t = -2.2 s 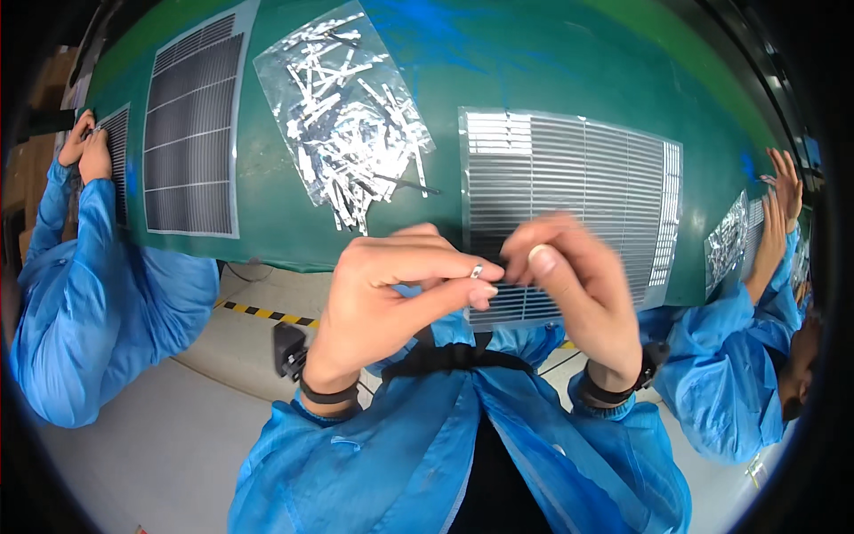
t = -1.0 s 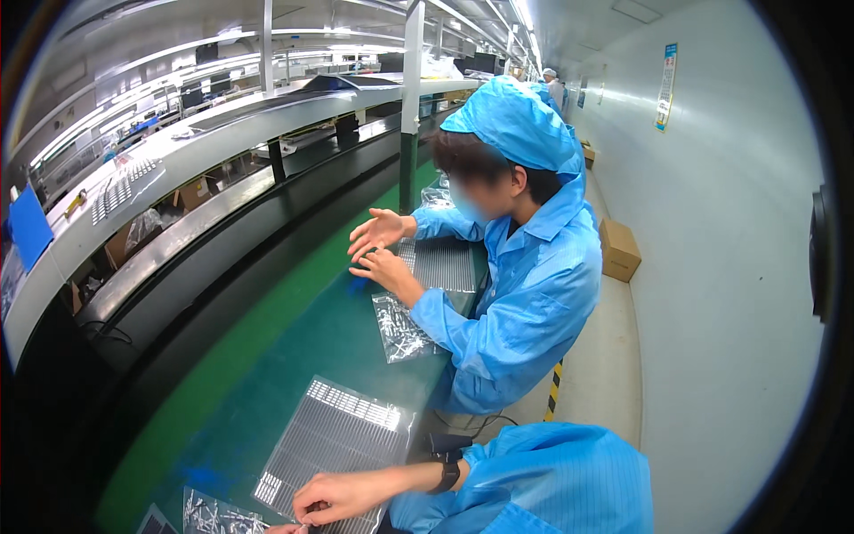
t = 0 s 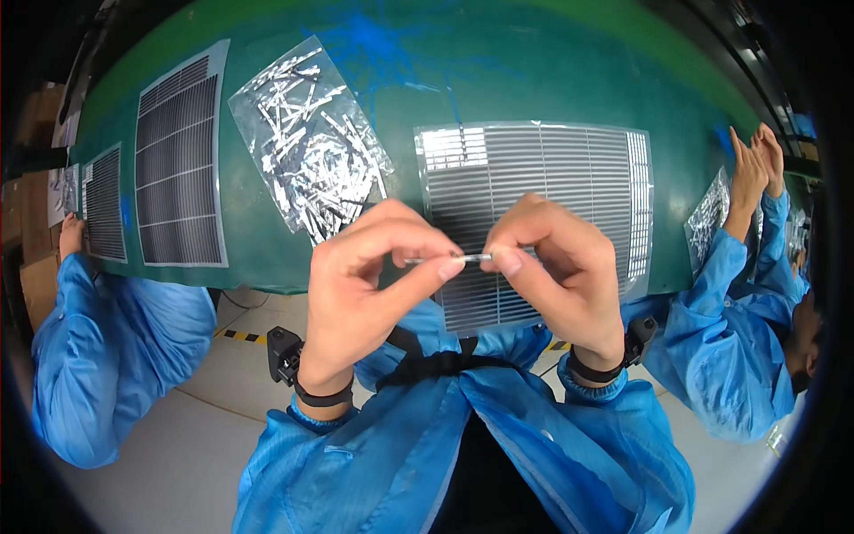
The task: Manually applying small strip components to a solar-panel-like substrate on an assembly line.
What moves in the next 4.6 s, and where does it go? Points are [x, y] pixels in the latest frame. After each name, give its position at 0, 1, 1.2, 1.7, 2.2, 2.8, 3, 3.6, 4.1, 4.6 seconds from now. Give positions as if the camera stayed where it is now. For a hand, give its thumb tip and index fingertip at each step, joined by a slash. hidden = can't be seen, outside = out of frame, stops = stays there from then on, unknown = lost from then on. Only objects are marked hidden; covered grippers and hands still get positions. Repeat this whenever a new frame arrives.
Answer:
thin white flexible circuit strip: [467, 258] [572, 190] [562, 164] [472, 148] [452, 153] [454, 153] [455, 155] [456, 166] [466, 160] [466, 160]
thin white flexible circuit strip: [380, 182] [380, 182] [380, 182] [380, 182] [380, 182] [380, 182] [380, 182] [380, 182] [386, 182] [418, 208]
left hand: [453, 266]/[456, 250] [412, 234]/[428, 195] [398, 131]/[406, 105] [447, 247]/[449, 208] [455, 249]/[447, 202] [455, 244]/[446, 201] [454, 243]/[443, 197] [477, 235]/[494, 187] [371, 274]/[370, 257] [414, 232]/[404, 206]
right hand: [493, 257]/[491, 247] [594, 225]/[601, 218] [593, 196]/[594, 196] [523, 176]/[518, 178] [512, 163]/[504, 177] [511, 169]/[502, 176] [505, 173]/[501, 178] [543, 161]/[557, 181] [409, 217]/[418, 209] [436, 248]/[447, 239]

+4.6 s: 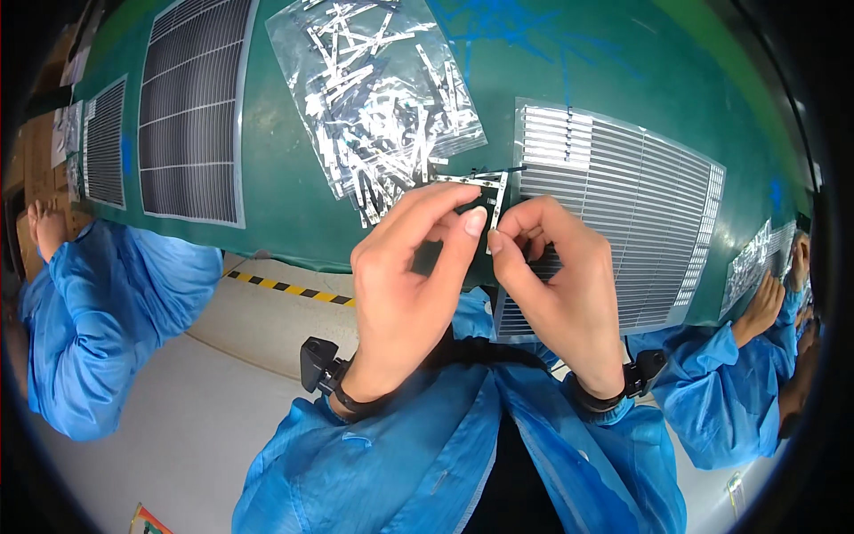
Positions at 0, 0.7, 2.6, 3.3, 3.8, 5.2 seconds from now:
thin white flexible circuit strip: [498, 208] [496, 262] [624, 313] [587, 190] [546, 186] [553, 180]
left hand: [475, 225]/[468, 191] [506, 266]/[508, 251] [510, 343]/[511, 333] [464, 219]/[475, 186] [454, 211]/[461, 188] [501, 246]/[513, 197]
right hand: [497, 246]/[510, 239] [542, 262]/[550, 250] [638, 315]/[646, 306] [630, 200]/[625, 201] [597, 184]/[584, 193] [604, 183]/[590, 186]

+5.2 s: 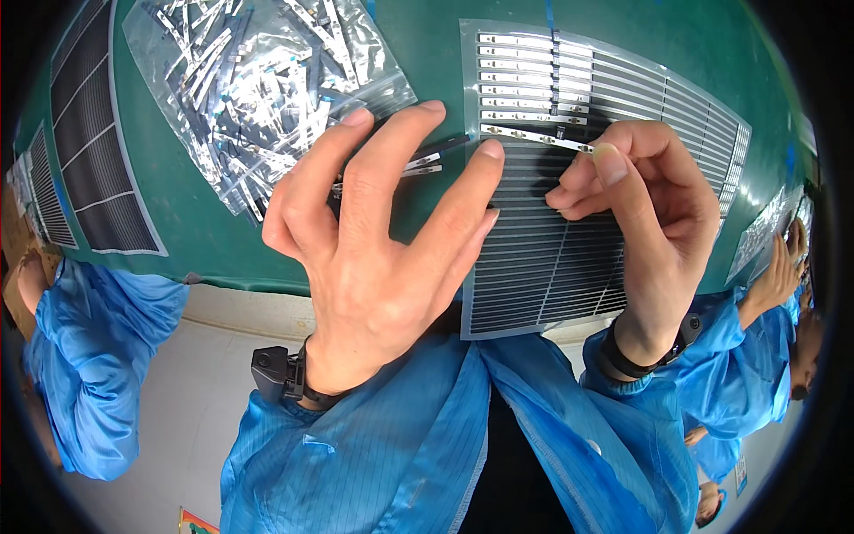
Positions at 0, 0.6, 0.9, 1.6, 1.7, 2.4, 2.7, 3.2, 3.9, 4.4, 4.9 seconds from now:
thin white flexible circuit strip: [536, 138] [540, 132] [537, 127] [510, 125] [508, 125] [520, 122] stops
thin white flexible circuit strip: [411, 166] [411, 166] [411, 166] [411, 166] [411, 166] [411, 158] [447, 198] [509, 205] [490, 240] [467, 251] [495, 307]
left hand: [469, 223]/[479, 162] [460, 216]/[474, 147] [458, 212]/[472, 140] [528, 214]/[531, 134] [542, 211]/[548, 139] [316, 264]/[293, 231] [414, 223]/[383, 160] [444, 243]/[453, 212] [475, 263]/[481, 243] [453, 272]/[457, 257] [462, 330]/[477, 315]
right hand: [613, 147]/[591, 146] [606, 144]/[588, 142] [590, 136]/[587, 137] [640, 123]/[631, 149] [638, 118]/[629, 144] [482, 175]/[496, 169] [530, 196]/[539, 187] [587, 183]/[575, 173] [563, 249]/[563, 225] [543, 263]/[539, 241] [505, 295]/[491, 291]

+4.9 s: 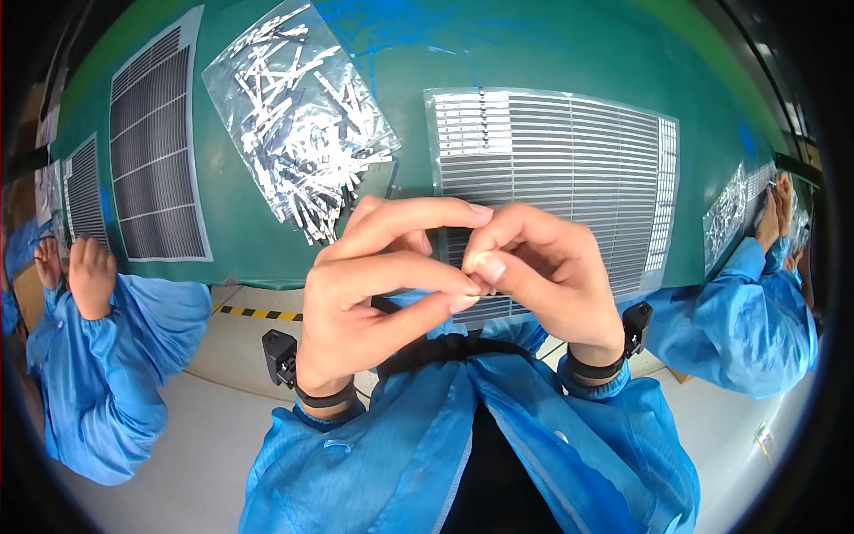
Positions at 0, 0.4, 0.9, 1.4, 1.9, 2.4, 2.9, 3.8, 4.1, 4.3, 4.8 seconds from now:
thin white flexible circuit strip: [480, 288] [472, 285] [468, 285] [475, 294] [478, 291] [482, 308] [494, 289] [516, 174] [481, 164] [477, 164] [485, 151]
left hand: [456, 304]/[464, 283] [458, 297]/[456, 278] [448, 295]/[448, 277] [456, 308]/[452, 285] [458, 303]/[453, 283] [457, 315]/[457, 295] [463, 299]/[472, 287] [411, 217]/[422, 183] [442, 243]/[439, 193] [445, 243]/[444, 194] [444, 246]/[435, 192]
right hand: [481, 264]/[472, 265] [513, 280]/[497, 271] [501, 277]/[488, 272] [508, 289]/[500, 283] [509, 291]/[502, 282] [497, 301]/[494, 293] [509, 290]/[517, 272] [563, 180]/[552, 182] [534, 159]/[523, 170] [532, 155]/[520, 166] unknown

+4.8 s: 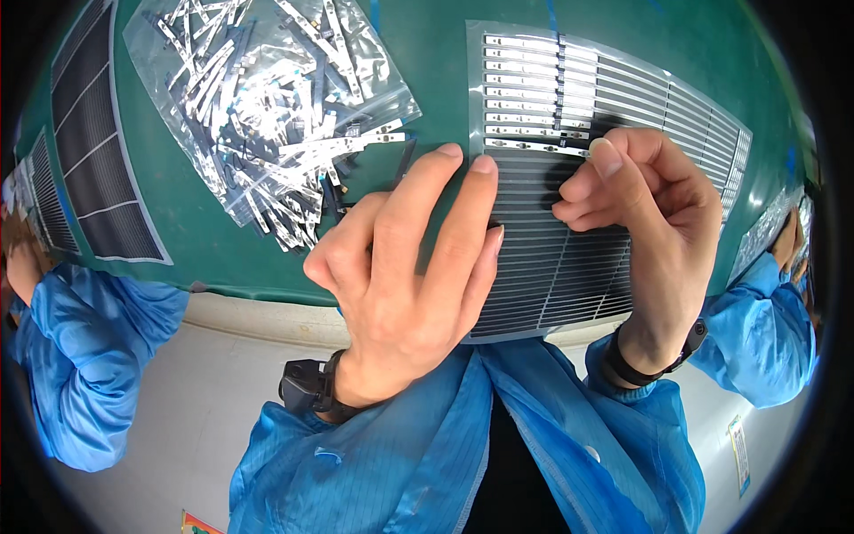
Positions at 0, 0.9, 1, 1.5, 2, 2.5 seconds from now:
thin white flexible circuit strip: [557, 127] [584, 96] [576, 133] [561, 132] [571, 146] [584, 166]
thin dark-backed circuit strip: [400, 172] [400, 172] [400, 172] [400, 172] [400, 172] [474, 262]
left hand: [477, 235]/[474, 169] [550, 200]/[561, 109] [553, 223]/[554, 137] [569, 205]/[598, 138] [409, 211]/[388, 192] [449, 292]/[421, 269]

